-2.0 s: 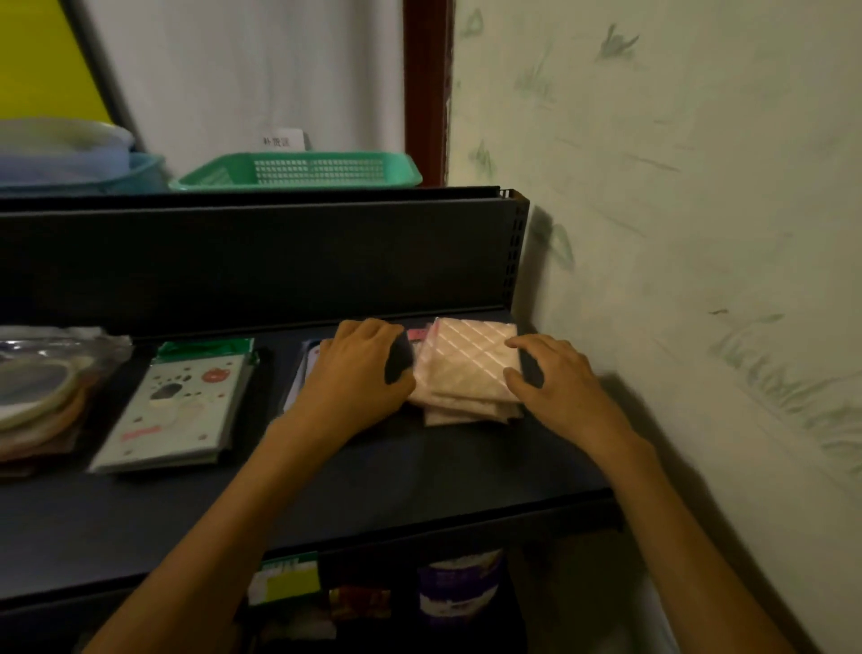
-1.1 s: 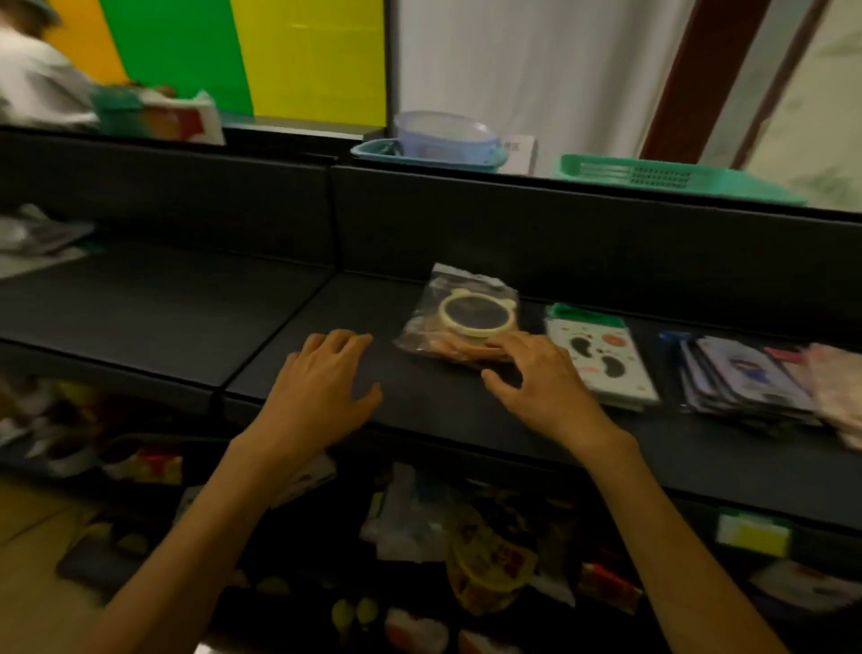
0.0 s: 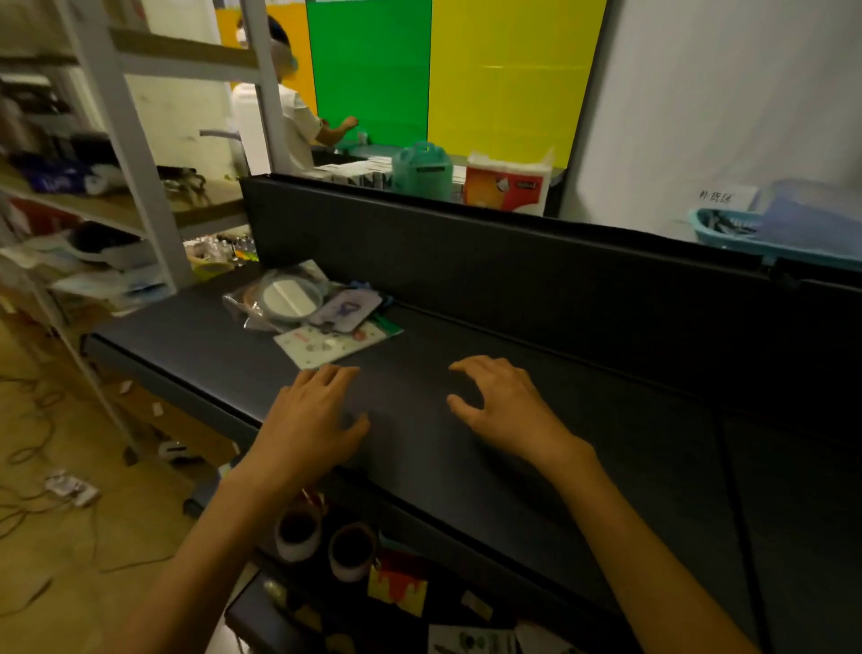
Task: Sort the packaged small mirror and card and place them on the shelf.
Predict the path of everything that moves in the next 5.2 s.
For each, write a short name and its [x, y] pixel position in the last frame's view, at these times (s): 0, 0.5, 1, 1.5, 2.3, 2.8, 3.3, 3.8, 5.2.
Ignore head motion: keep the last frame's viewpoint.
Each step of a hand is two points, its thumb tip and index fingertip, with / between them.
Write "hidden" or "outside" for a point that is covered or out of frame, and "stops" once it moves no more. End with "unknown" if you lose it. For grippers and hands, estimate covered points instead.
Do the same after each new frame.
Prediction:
bagged blue bear-ear mirror: [290, 297] [290, 297] [290, 297] [303, 304] [264, 275] [323, 327] [550, 527] outside outside
lilac cartoon-girl mirror packet: [346, 309] [346, 309] [346, 309] [351, 309] [354, 323] [417, 399] outside outside outside
left hand: [372, 409]/[360, 355] [294, 336]/[298, 298] [281, 304]/[274, 267] [287, 293]/[289, 254] [236, 263]/[243, 237] [298, 322]/[303, 289] [511, 514]/[535, 463] outside outside
right hand: [447, 395]/[447, 360] [376, 343]/[391, 319] [330, 312]/[360, 295] [326, 314]/[379, 295] [354, 325]/[378, 299] [415, 407]/[449, 382] outside unknown

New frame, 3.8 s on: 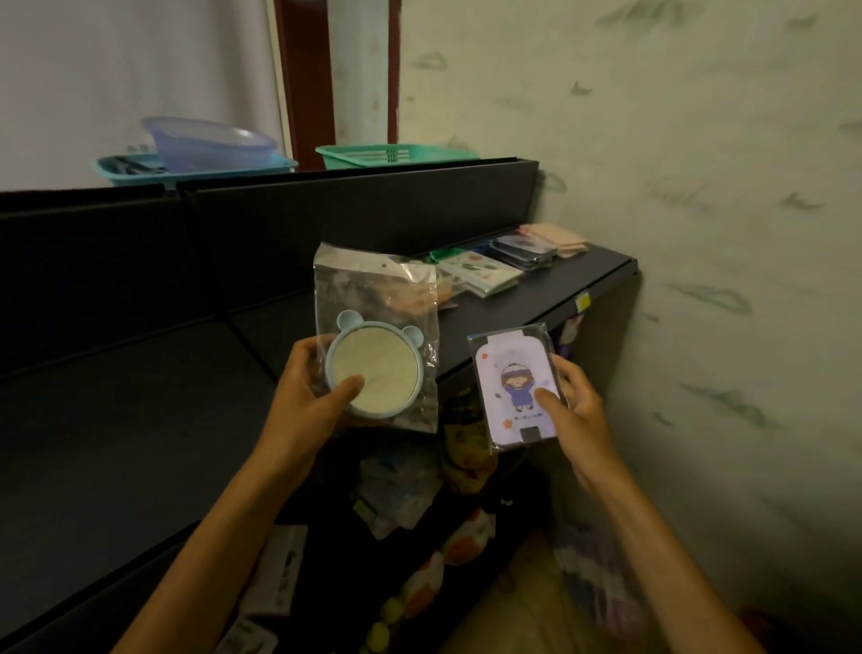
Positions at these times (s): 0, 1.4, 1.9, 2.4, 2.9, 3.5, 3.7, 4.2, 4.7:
bagged blue bear-ear mirror: [373, 369] [484, 243] [479, 242] [425, 256] [407, 276] stops
lilac cartoon-girl mirror packet: [516, 387] [529, 238] [525, 241] [527, 241] [527, 241] [527, 241] [527, 241] [527, 241] hidden
left hand: [358, 376]/[344, 339] [486, 244]/[468, 228] [480, 245]/[463, 227] [422, 254]/[401, 239] [411, 277]/[374, 265] [416, 269]/[385, 242] [408, 280]/[373, 253] [351, 328]/[303, 299] [74, 539]/outside
right hand: [534, 389]/[542, 357] [538, 230]/[531, 221] [533, 232]/[529, 221] [481, 252]/[471, 241] [471, 258]/[462, 248] [466, 257]/[456, 245] [452, 262]/[440, 248] [412, 272]/[395, 253] [222, 411]/[195, 380]

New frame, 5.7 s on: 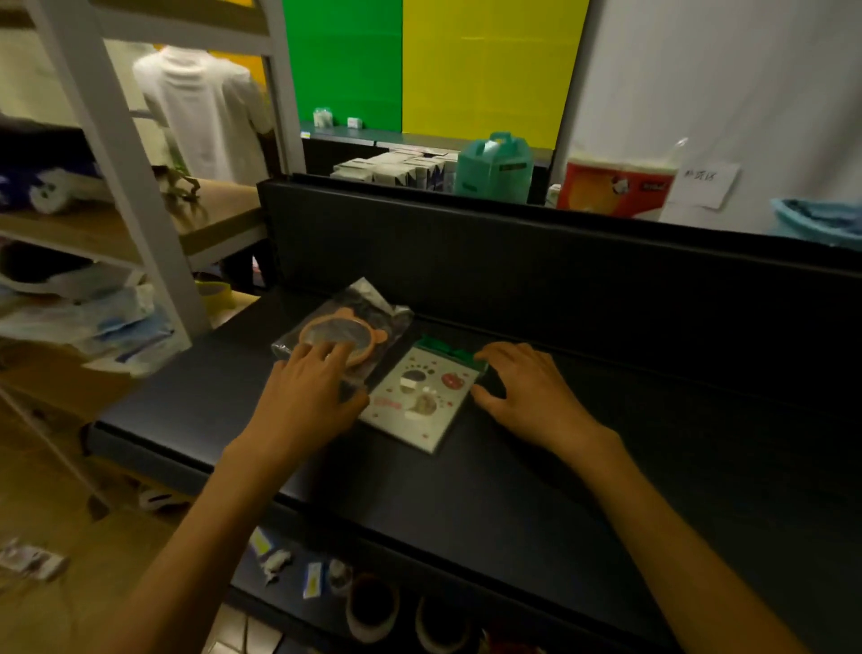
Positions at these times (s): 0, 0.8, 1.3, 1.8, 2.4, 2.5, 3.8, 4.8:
bagged orange bear-ear mirror: [338, 338] [349, 346] [346, 347] [339, 345] [514, 442] [596, 494] outside outside
white footprint card with green header: [419, 394] [417, 392] [429, 392] [442, 407] [714, 588] outside outside outside
left hand: [368, 387]/[354, 338] [337, 359]/[333, 311] [322, 347]/[325, 309] [319, 344]/[319, 299] [492, 441]/[501, 382] [572, 494]/[581, 427] outside outside
right hand: [469, 385]/[472, 347] [387, 391]/[458, 373] [391, 405]/[493, 377] [430, 414]/[487, 400] [764, 641]/[797, 624] outside unknown

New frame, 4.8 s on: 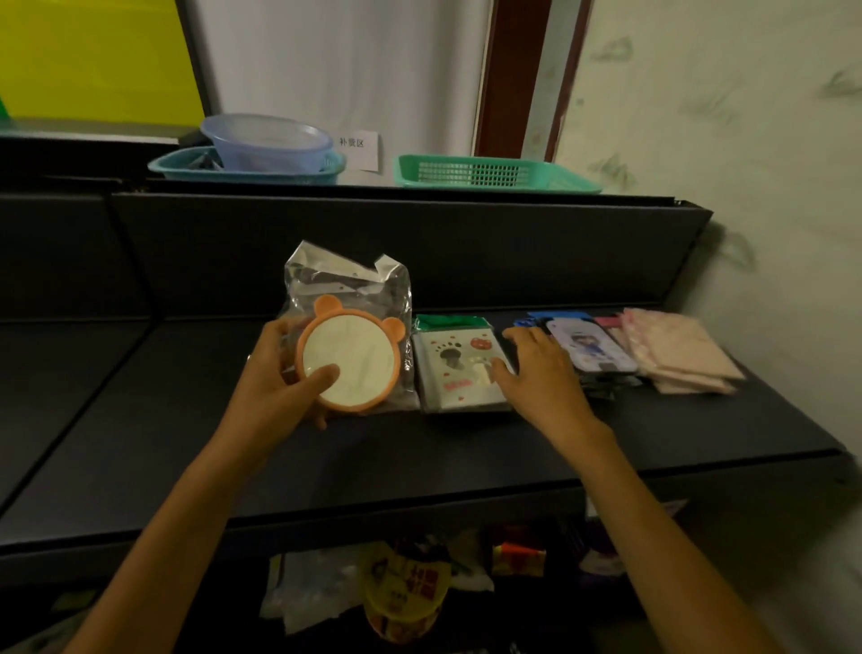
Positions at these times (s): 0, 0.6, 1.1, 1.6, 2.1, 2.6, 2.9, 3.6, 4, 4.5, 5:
bagged orange bear-ear mirror: [349, 360] [396, 382] [317, 321] [309, 330] [298, 331] [305, 331] [310, 332] [285, 335] [292, 369] [295, 367] [295, 358]
stack of bagged round mirrors: [287, 351] [287, 351] [287, 351] [287, 351] [287, 351] [318, 374] [325, 372] [303, 304] [304, 326] [310, 330] [308, 322]
left hand: [335, 369]/[313, 318] [384, 388]/[364, 338] [300, 318]/[276, 286] [305, 326]/[274, 297] [272, 335]/[257, 284] [286, 342]/[257, 312] [302, 352]/[276, 320] [280, 366]/[263, 299] [299, 363]/[262, 291] [292, 381]/[268, 304] [295, 371]/[280, 312]
right hand: [494, 359]/[505, 332] [532, 398]/[535, 371] [453, 350]/[452, 327] [429, 345]/[429, 327] [407, 354]/[411, 332] [345, 312]/[373, 316] [339, 332]/[376, 325] [306, 349]/[329, 311] [293, 362]/[311, 326] [290, 376]/[321, 334] [304, 364]/[326, 323]

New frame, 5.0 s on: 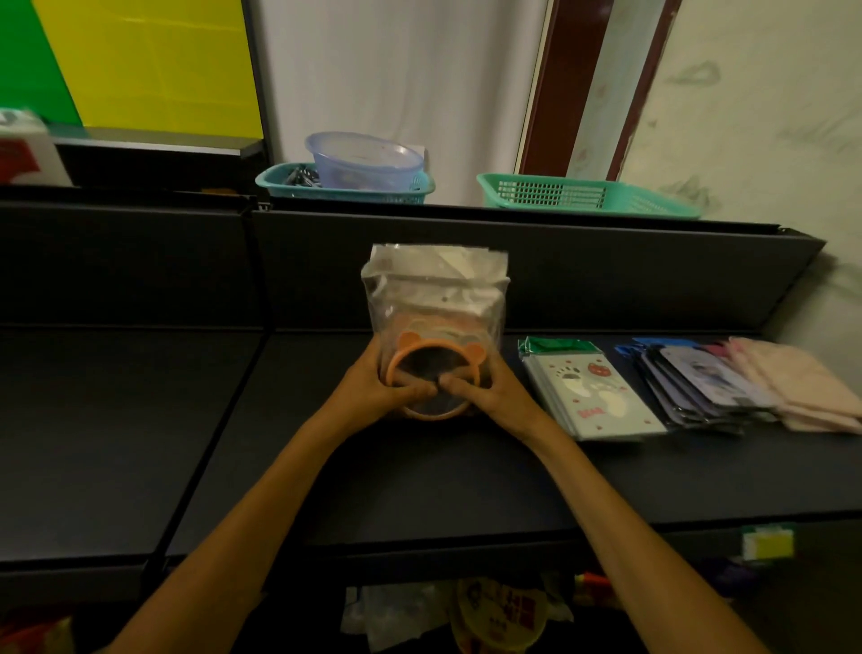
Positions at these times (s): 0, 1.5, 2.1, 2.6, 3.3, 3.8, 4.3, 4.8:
bagged orange bear-ear mirror: [432, 379] [419, 352] [419, 358] [428, 349] [421, 347] stops
stack of bagged round mirrors: [436, 342] [426, 387] [425, 386] [431, 382] [426, 382] stops
left hand: [438, 392]/[411, 332] [417, 348]/[392, 313] [434, 401]/[392, 311] [436, 405]/[398, 314] [429, 403]/[390, 312] [433, 398]/[394, 308] [411, 400]/[388, 329] [403, 396]/[370, 318]
right hand: [441, 386]/[454, 343] [445, 351]/[450, 323] [436, 409]/[464, 323] [436, 405]/[462, 329] [429, 404]/[461, 327] [439, 397]/[469, 321] [436, 393]/[463, 322] [472, 381]/[495, 333]

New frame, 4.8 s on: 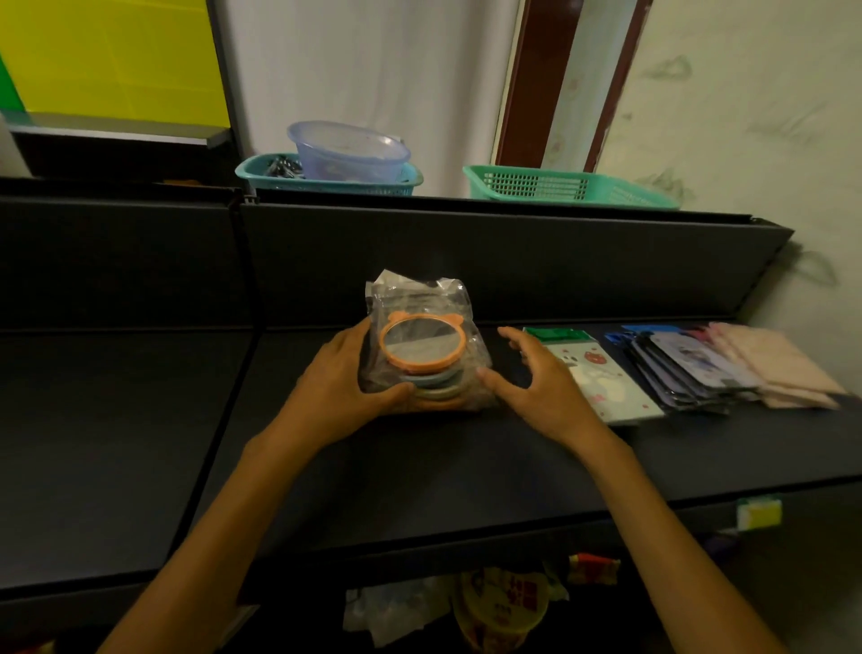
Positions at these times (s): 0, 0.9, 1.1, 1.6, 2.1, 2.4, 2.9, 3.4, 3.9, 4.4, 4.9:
white footprint card with green header: [602, 378] [602, 378] [592, 375] [600, 349] [605, 350] [601, 347] [574, 343] [570, 356] stops
stack of white footprint cards: [601, 392] [601, 392] [591, 389] [599, 361] [605, 341] [602, 339] [575, 355] [571, 370] stops
left hand: [412, 391]/[373, 313] [616, 404]/[571, 347] [628, 400]/[552, 359] [603, 390]/[565, 330] [610, 381]/[579, 318] [605, 378]/[573, 318] [579, 369]/[543, 337] [570, 370]/[522, 337] [649, 368]/[616, 324] [720, 369]/[660, 355] [719, 369]/[683, 342]
right hand: [480, 374]/[498, 324] [617, 388]/[615, 352] [600, 386]/[603, 348] [604, 374]/[611, 340] [604, 379]/[618, 329] [605, 373]/[612, 331] [589, 360]/[588, 347] [589, 360]/[594, 344] [705, 359]/[700, 334] [712, 357]/[702, 340] [715, 350]/[707, 327]

